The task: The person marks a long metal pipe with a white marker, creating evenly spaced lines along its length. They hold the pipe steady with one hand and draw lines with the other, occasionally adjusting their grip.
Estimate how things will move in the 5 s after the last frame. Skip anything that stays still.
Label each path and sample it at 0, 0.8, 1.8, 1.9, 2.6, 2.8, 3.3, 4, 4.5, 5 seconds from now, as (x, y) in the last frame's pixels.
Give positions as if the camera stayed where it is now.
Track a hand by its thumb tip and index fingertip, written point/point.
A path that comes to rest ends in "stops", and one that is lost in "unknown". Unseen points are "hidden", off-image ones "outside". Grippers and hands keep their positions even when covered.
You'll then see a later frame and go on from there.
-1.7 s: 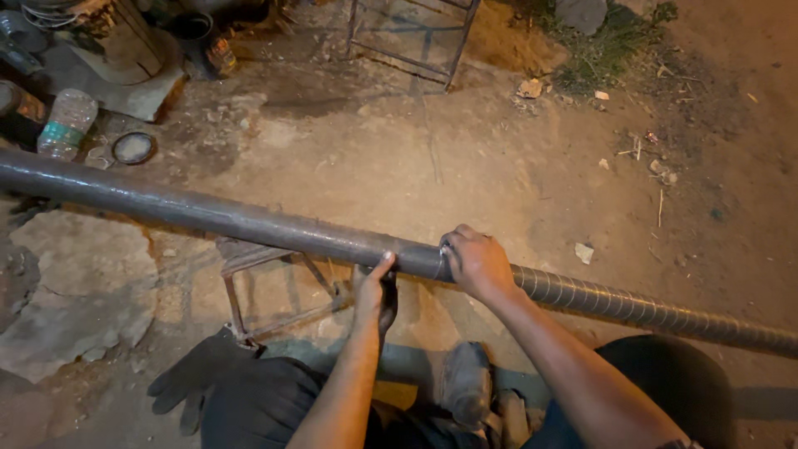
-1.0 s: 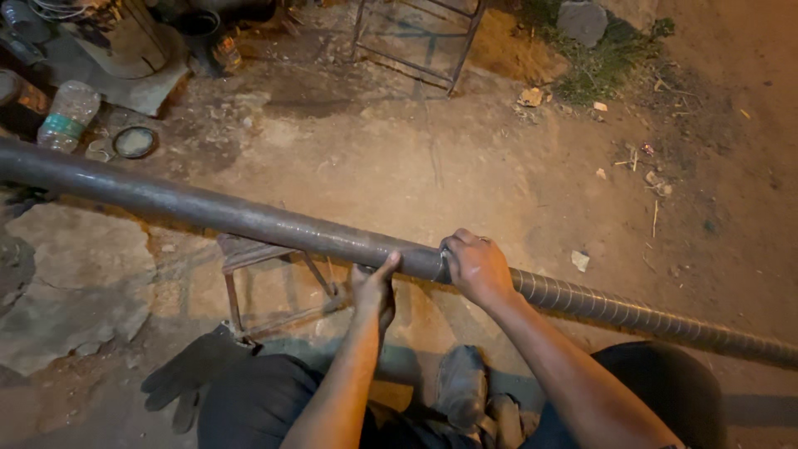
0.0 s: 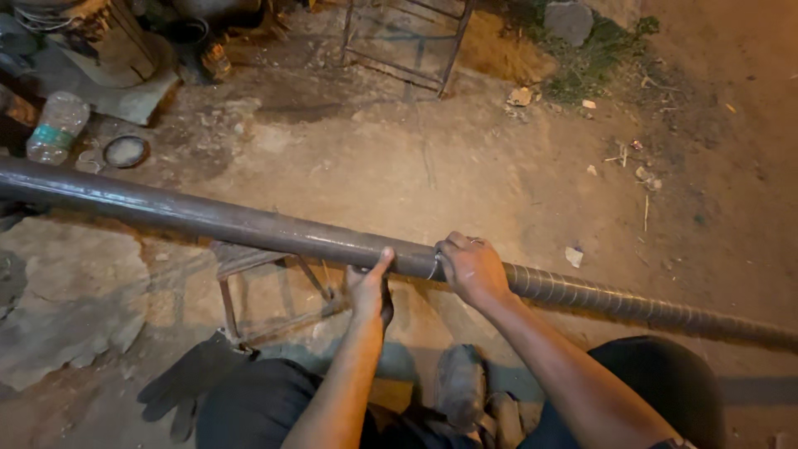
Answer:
long metal pipe: (403, 257) (402, 256) (400, 264) (399, 266) (405, 269) (405, 269) (402, 270) (409, 269) stops
small white chalk marker: (439, 256) (438, 258) (499, 192) (504, 182) hidden hidden hidden hidden hidden hidden
left hand: (390, 249)/(371, 241) (391, 250)/(365, 236) (376, 273)/(367, 270) (380, 294)/(373, 293) (420, 272)/(421, 243) (415, 272)/(420, 242) (421, 264)/(418, 245) (416, 275)/(413, 261) (420, 275)/(421, 252) (422, 281)/(420, 260)
right hand: (441, 261)/(438, 252) (440, 260)/(438, 253) (506, 193)/(507, 187) (512, 182)/(513, 176) (474, 279)/(469, 276) (458, 319)/(452, 319) (433, 320)/(425, 306) (426, 309)/(442, 259) (408, 309)/(409, 297) (414, 305)/(437, 269)

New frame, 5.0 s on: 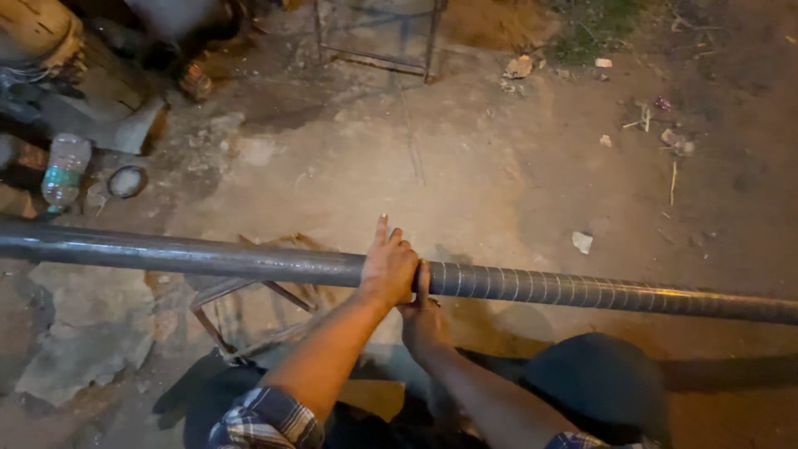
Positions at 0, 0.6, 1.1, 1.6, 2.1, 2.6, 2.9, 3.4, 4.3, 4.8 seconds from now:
long metal pipe: (399, 274) (393, 270) (385, 268) stops
small white chalk marker: hidden hidden (457, 257) (456, 225) (453, 227) (446, 224) (449, 218) (448, 218) (447, 219) (439, 231)
left hand: (406, 286)/(404, 263) (376, 291)/(380, 256) (380, 291)/(386, 259) (385, 298)/(387, 257) stops
right hand: (404, 308)/(426, 269) (400, 307)/(429, 265) (459, 260)/(460, 252) (466, 225)/(466, 219) (460, 225)/(459, 220) (455, 223)/(454, 217) (458, 219)/(458, 212) (459, 217)/(458, 210) (458, 220)/(457, 214) (447, 234)/(447, 227)

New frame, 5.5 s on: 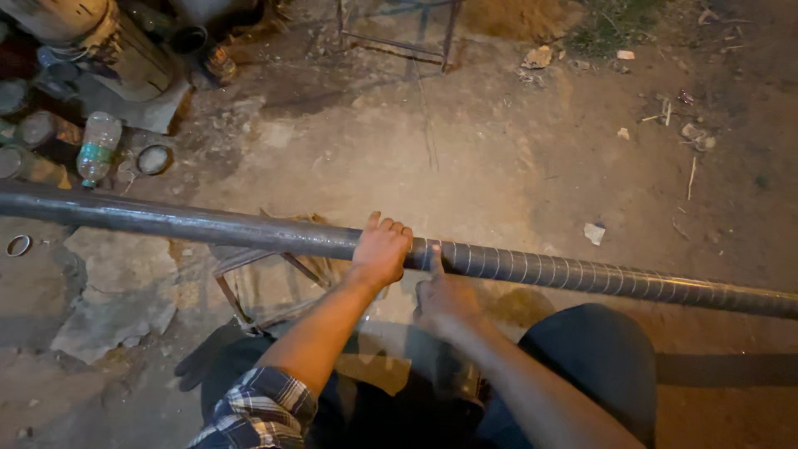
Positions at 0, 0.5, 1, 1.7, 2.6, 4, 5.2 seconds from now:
right hand: (423, 312)/(429, 302) (419, 293)/(440, 250) (418, 300)/(437, 249) (473, 236)/(472, 230) (443, 273)/(440, 250) (444, 278)/(445, 251) (446, 276)/(445, 246)

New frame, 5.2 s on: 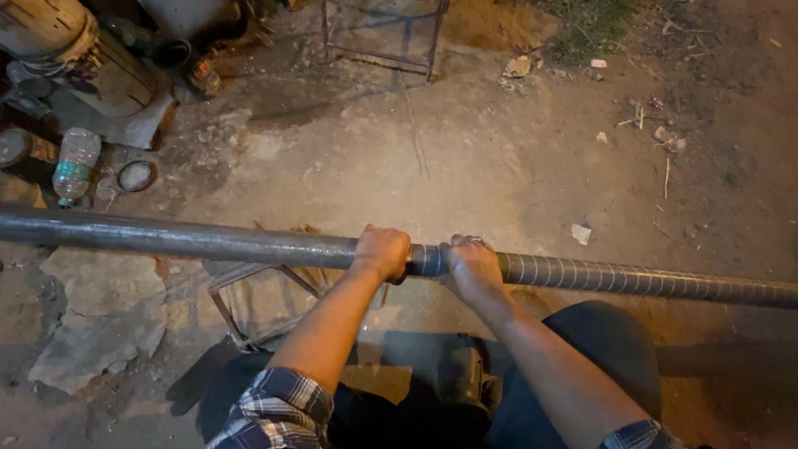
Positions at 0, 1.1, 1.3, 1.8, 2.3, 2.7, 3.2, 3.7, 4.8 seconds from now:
small white chalk marker: hidden hidden hidden hidden hidden (487, 197) (466, 191) (454, 232) (410, 265)
left hand: (393, 268)/(398, 258) (399, 272)/(400, 260) (395, 268)/(398, 256) (388, 277)/(390, 259) (388, 267)/(395, 245) (382, 275)/(384, 239) (382, 277)/(375, 280) (408, 272)/(399, 280) (405, 269)/(407, 270)
right hand: (443, 282)/(440, 251) (443, 281)/(440, 241) (441, 281)/(439, 239) (435, 281)/(434, 234) (459, 225)/(474, 183) (478, 197)/(473, 171) (460, 193)/(465, 177) (449, 236)/(453, 224) (413, 263)/(406, 256)

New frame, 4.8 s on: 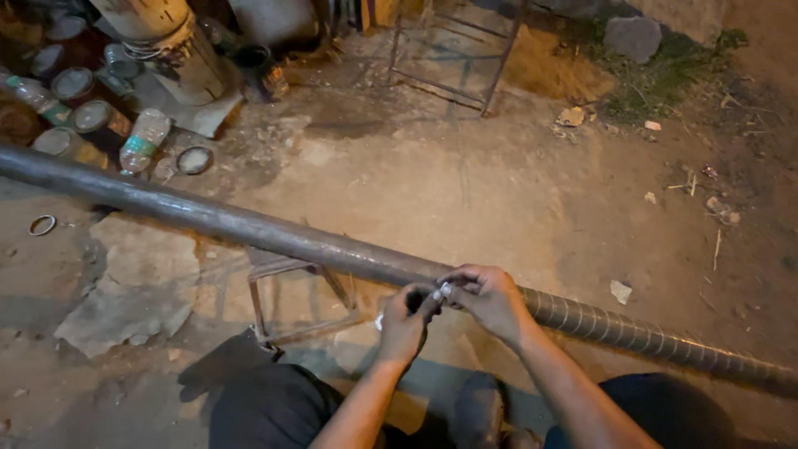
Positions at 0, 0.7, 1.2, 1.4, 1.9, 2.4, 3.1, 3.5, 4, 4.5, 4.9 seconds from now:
long metal pipe: (426, 274) (426, 274) (426, 274) (426, 274) (430, 285) (430, 283) (437, 283) (436, 284) (440, 284) (443, 283) (447, 283)
small white chalk marker: (445, 289) (520, 282) (498, 229) (492, 220) (522, 208) (530, 216) hidden hidden hidden hidden hidden
left hand: (440, 292)/(441, 294) (428, 301)/(427, 307) (428, 312)/(417, 312) (435, 323)/(434, 285) (419, 294)/(426, 275) (416, 293)/(423, 276) (419, 307)/(427, 273) (418, 295)/(424, 278) (417, 295)/(422, 280) (432, 290)/(438, 275) (439, 290)/(447, 273)
right hand: (449, 288)/(442, 280) (529, 277)/(528, 275) (511, 230)/(510, 228) (507, 219)/(506, 217) (536, 208)/(534, 205) (530, 225)/(523, 220) (472, 316)/(472, 281) (471, 314)/(473, 285) (473, 315)/(476, 286) (472, 309)/(477, 282) (476, 309)/(482, 277)

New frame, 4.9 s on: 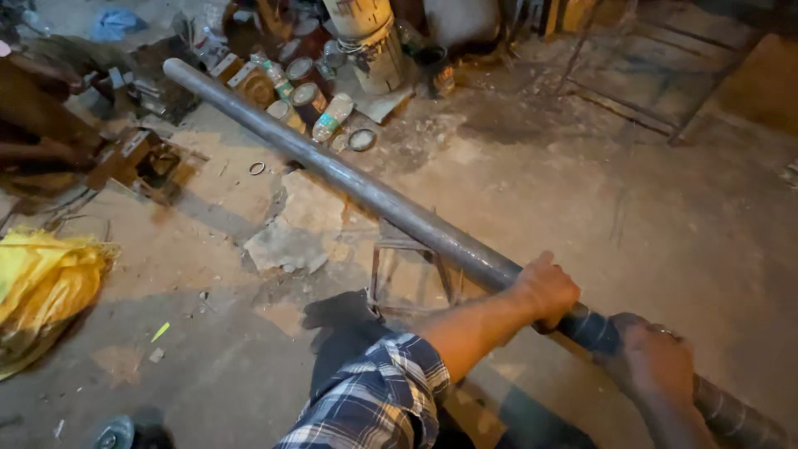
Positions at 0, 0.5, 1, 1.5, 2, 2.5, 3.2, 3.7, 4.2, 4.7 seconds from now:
small white chalk marker: hidden hidden (786, 335) (792, 330) (796, 325) (797, 322) outside outside outside (630, 410)
left hand: (550, 319)/(565, 305) (553, 379)/(552, 339) (539, 373)/(522, 371) (544, 383)/(540, 374) (528, 336)/(532, 319) (524, 323)/(534, 315) (487, 254)/(487, 260) (483, 282)/(495, 267) (517, 349)/(526, 360) (590, 417)/(600, 418)
right hand: (590, 357)/(608, 324) (625, 304)/(638, 286) outside outside outside outside outside outside outside (636, 420)/(635, 402)

